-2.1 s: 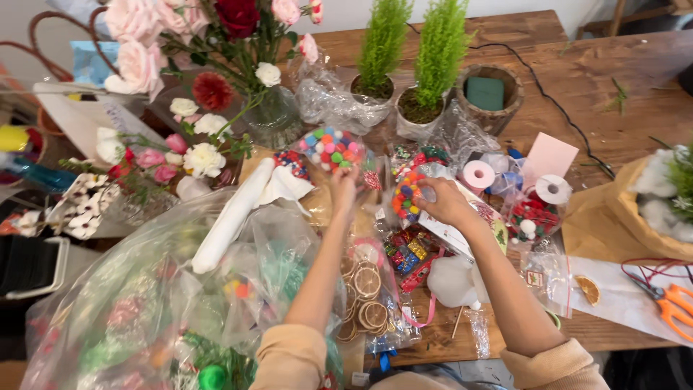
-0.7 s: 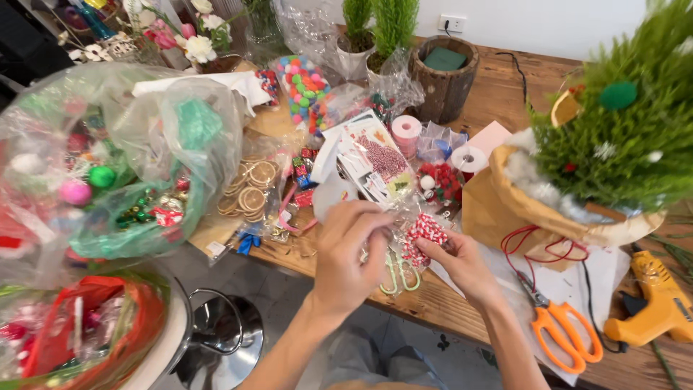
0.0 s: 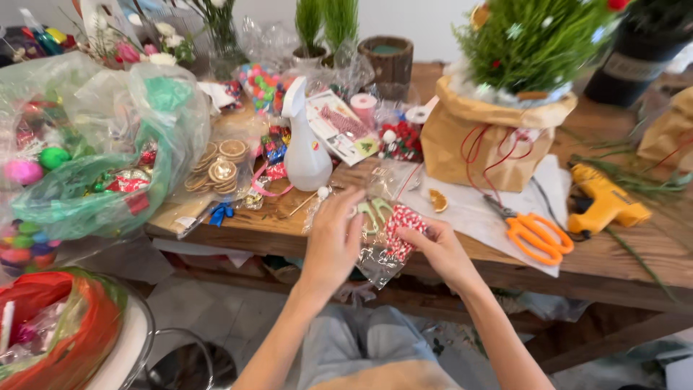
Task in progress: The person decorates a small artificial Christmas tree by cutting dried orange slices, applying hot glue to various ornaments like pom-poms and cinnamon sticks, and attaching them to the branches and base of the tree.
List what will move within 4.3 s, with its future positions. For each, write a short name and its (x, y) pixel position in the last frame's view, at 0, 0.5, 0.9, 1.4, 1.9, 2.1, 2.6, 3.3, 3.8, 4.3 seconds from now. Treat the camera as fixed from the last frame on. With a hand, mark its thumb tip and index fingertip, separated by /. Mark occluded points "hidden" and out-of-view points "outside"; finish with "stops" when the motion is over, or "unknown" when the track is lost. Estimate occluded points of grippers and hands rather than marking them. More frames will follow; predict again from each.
clear bag of mini candy canes: (397, 233) (424, 244) (428, 228) (435, 217) (400, 181) (384, 172) (370, 144) (373, 152) stops
mini candy cane ornament: hidden hidden hidden hidden hidden hidden hidden (616, 81) (608, 38) (593, 34)
left hand: (360, 217)/(366, 195) (388, 219)/(390, 209) (395, 192)/(410, 196) (424, 212)/(425, 197) (376, 153)/(379, 151) (359, 125)/(361, 121) (374, 131)/(376, 128) (494, 188)/(499, 187) (445, 187)/(451, 188) (466, 162)/(473, 163)
right hand: (390, 230)/(388, 233) (417, 247)/(412, 237) (423, 221)/(419, 224) (428, 209)/(422, 200) (403, 176)/(398, 178) (389, 163)/(385, 167) (390, 134)/(398, 121) (608, 93)/(600, 90) (607, 44)/(599, 46) (591, 40)/(584, 42)

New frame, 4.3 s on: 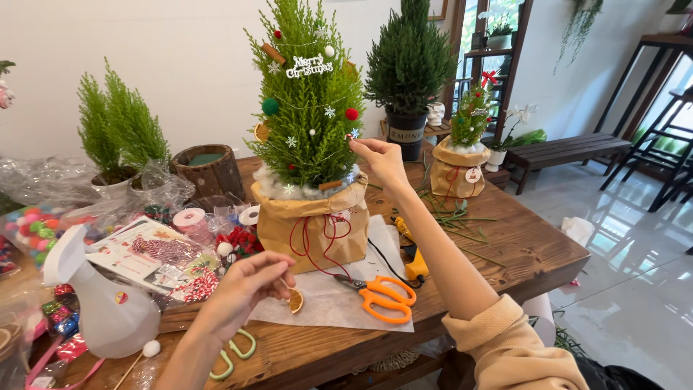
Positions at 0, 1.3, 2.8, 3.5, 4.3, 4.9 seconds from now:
mini candy cane ornament: (350, 138) (348, 134) (359, 244) (360, 236) (357, 213) (357, 213)
yellow hot glue gun: (413, 251) (413, 251) (416, 237) (474, 222) (427, 246) (429, 245)
left hand: (287, 270)/(295, 268) (281, 266)/(290, 265) (358, 255)/(357, 249) (357, 246)/(356, 243) (350, 218)/(347, 221) (349, 217)/(346, 221)
right hand: (349, 143)/(348, 143) (346, 137)/(352, 135) (410, 247)/(434, 246) (441, 247)/(453, 230) (410, 274)/(411, 259) (410, 274)/(413, 264)

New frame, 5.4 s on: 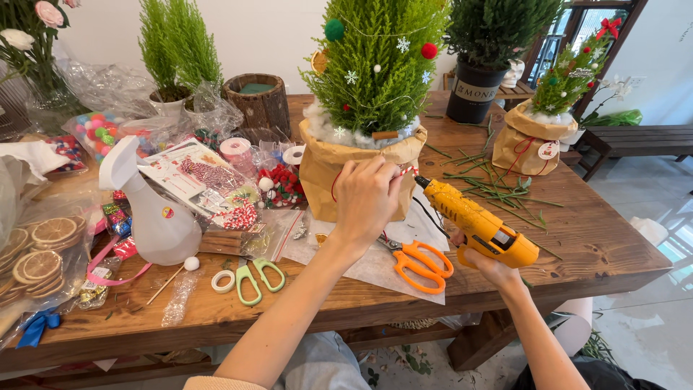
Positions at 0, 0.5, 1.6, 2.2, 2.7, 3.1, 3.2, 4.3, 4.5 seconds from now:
mini candy cane ornament: (410, 171) (424, 124) (422, 130) (422, 83) (421, 81) (420, 81) stops
yellow hot glue gun: (480, 225) (520, 215) (512, 236) stops
left hand: (400, 177)/(396, 179) (423, 143)/(423, 138) (421, 146)/(425, 143) (387, 180)/(395, 169) (388, 186)/(397, 177) (391, 188)/(401, 181) (392, 189)/(402, 182) (388, 194)/(398, 186) (349, 195)/(357, 186)
right hand: (447, 242)/(452, 238) (503, 205)/(500, 209) (422, 140)/(423, 133) (419, 88)/(422, 88) (417, 88)/(420, 88) (419, 88)/(421, 88) (418, 86)/(421, 86) (431, 88)/(433, 86) (450, 117)/(451, 112)

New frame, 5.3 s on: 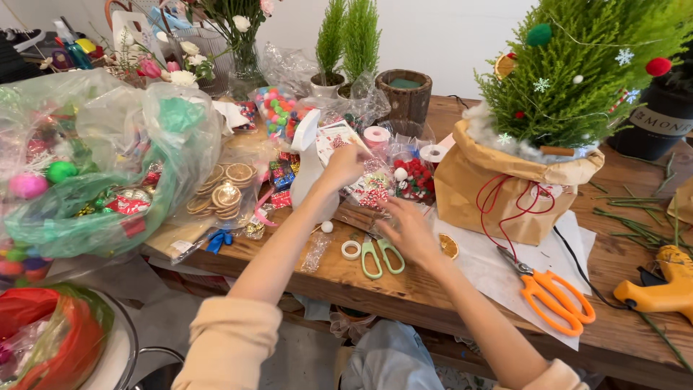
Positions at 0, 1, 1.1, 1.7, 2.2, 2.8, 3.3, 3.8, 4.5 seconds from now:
mini candy cane ornament: hidden hidden hidden (438, 192) (537, 188) (572, 60) (585, 29) (590, 29) (600, 29)
yellow hot glue gun: (669, 287) (669, 287) (669, 287) (669, 287) (669, 287) (669, 287) (669, 287) outside outside
left hand: (363, 164)/(374, 158) (361, 166)/(363, 167) (359, 162)/(360, 167) (440, 190)/(449, 190) (532, 195)/(539, 186) (569, 63)/(573, 67) (586, 24)/(579, 37) (592, 27)/(585, 37) (599, 28)/(593, 39)
right hand: (375, 223)/(375, 202) (369, 230)/(371, 208) (368, 230)/(370, 207) (429, 202)/(418, 202) (536, 199)/(506, 211) (589, 220)/(564, 217) outside/(683, 325) (660, 282)/(648, 307) (678, 283)/(677, 297)

